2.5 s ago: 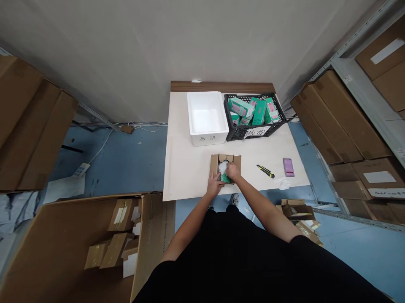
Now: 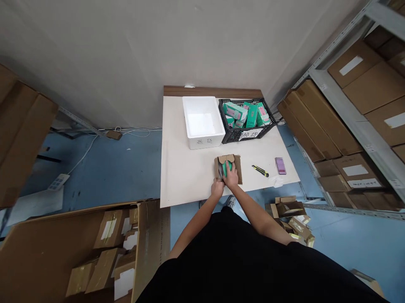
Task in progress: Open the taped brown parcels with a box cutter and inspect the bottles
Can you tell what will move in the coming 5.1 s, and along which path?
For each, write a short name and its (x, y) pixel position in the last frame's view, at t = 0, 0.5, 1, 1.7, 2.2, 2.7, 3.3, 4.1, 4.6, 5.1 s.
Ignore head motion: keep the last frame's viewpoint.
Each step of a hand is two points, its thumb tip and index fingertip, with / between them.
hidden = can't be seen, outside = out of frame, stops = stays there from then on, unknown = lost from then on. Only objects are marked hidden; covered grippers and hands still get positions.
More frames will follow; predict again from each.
opened brown cardboard parcel: (228, 169) (216, 166) (202, 168) stops
green product box: (227, 168) (221, 161) (231, 156) (235, 158) (237, 164) (237, 163) (236, 164) (239, 165) stops
light blue bottle: hidden hidden hidden hidden hidden (236, 162) (236, 162) (254, 149) (257, 138) (261, 142)
left hand: (224, 184)/(226, 185) (220, 180)/(220, 180) (205, 184)/(205, 181) unknown
right hand: (225, 175)/(228, 161) (222, 172)/(225, 158) (232, 164)/(241, 150) (236, 167)/(240, 156) (239, 166)/(239, 156) (239, 161)/(236, 153) (236, 167)/(236, 163) (254, 138)/(257, 136) (253, 156)/(259, 131) (257, 156)/(264, 131)

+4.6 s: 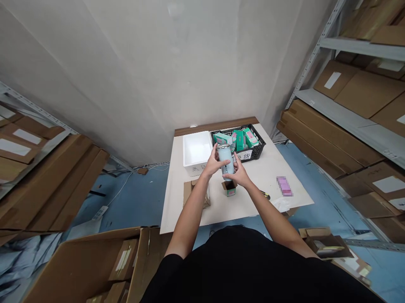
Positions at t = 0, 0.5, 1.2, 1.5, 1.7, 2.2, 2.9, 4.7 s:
green product box: (229, 188) (229, 188) (229, 188) (229, 188) (229, 188) (231, 187) (231, 190) (249, 135)
light blue bottle: (226, 160) (230, 163) (228, 160) (229, 163) (229, 166) (229, 180) (230, 188) hidden
left hand: (228, 160)/(217, 143) (235, 158)/(220, 141) (233, 156)/(220, 140) (232, 157)/(226, 141) (231, 161)/(230, 152) (230, 179)/(231, 171) (226, 188)/(225, 184) (245, 121)/(237, 122)
right hand: (223, 176)/(232, 153) (227, 176)/(237, 153) (226, 175)/(238, 152) (228, 175)/(236, 154) (237, 172)/(237, 162) (235, 184)/(236, 187) (233, 184)/(234, 187) (251, 122)/(250, 123)

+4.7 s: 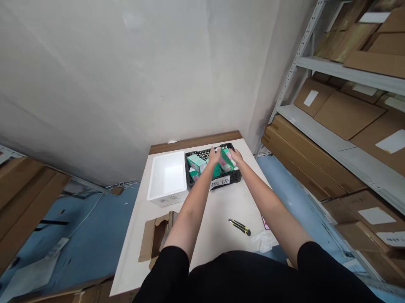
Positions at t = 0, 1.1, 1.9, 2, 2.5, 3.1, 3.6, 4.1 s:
opened brown cardboard parcel: hidden (151, 248) (197, 241) (208, 243) (278, 285) outside hidden hidden
left hand: (220, 147)/(213, 146) (157, 241)/(161, 234) (193, 264)/(196, 262) (202, 267)/(205, 265) outside outside outside/(315, 290) (178, 263)/(177, 247)
right hand: (227, 148)/(227, 147) (155, 235)/(154, 229) (204, 261)/(206, 255) (214, 266)/(216, 258) outside outside outside/(334, 292) (189, 254)/(188, 238)

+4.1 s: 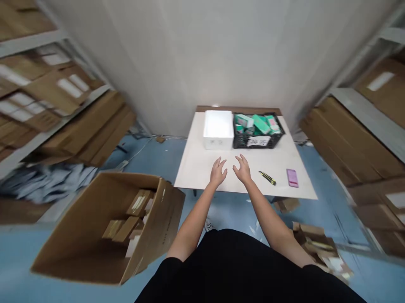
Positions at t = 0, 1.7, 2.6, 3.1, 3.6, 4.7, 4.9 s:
taped brown parcel: hidden (129, 242) (138, 241) (111, 232) (126, 182) (219, 161) (218, 162)
left hand: (225, 169)/(226, 160) (131, 234)/(127, 234) (147, 231)/(141, 238) (126, 231)/(118, 233) (132, 196)/(127, 188) (214, 170)/(216, 155) (214, 169)/(215, 153)
right hand: (234, 166)/(234, 157) (127, 220)/(120, 218) (141, 229)/(142, 229) (121, 222)/(120, 222) (138, 186)/(135, 184) (227, 169)/(229, 160) (241, 167)/(244, 159)

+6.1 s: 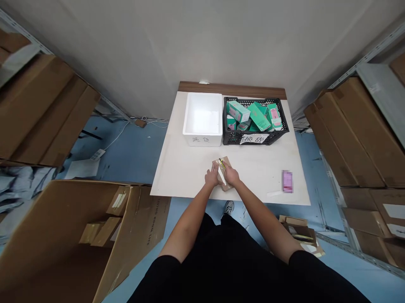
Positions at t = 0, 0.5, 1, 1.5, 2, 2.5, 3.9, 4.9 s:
taped brown parcel: (223, 173) (224, 173) (227, 172) (220, 168) (218, 170) (217, 169) (213, 167) (213, 168)
yellow and black box cutter: (223, 166) (229, 179) (248, 176) (237, 162) (241, 169) (240, 174) (226, 160) (234, 174)
left hand: (223, 186)/(219, 164) (224, 185)/(219, 164) (229, 184)/(218, 165) (225, 180)/(230, 170) (224, 179)/(226, 171) (225, 178)/(224, 165) (207, 173)/(216, 169) (220, 177)/(216, 166)
right hand: (225, 171)/(223, 162) (229, 188)/(228, 177) (242, 182)/(250, 173) (230, 169)/(236, 157) (241, 172)/(239, 166) (239, 178)/(237, 171) (220, 163)/(230, 158) (232, 176)/(232, 171)

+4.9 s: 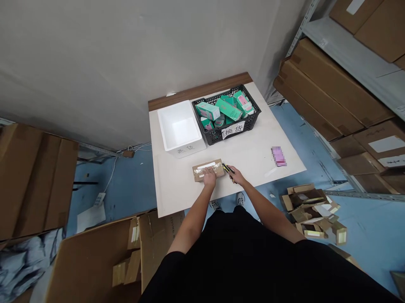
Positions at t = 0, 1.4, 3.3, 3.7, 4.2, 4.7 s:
yellow and black box cutter: (228, 169) (228, 164) (216, 166) (213, 163) (207, 163) (208, 167)
left hand: (217, 176)/(210, 167) (212, 169)/(209, 163) (209, 177)/(204, 172) (211, 175)/(203, 162) stops
right hand: (227, 171)/(226, 166) (224, 169)/(229, 161) (214, 170)/(217, 172) (212, 167)/(213, 164) (208, 170)/(206, 161) (211, 173)/(207, 164)

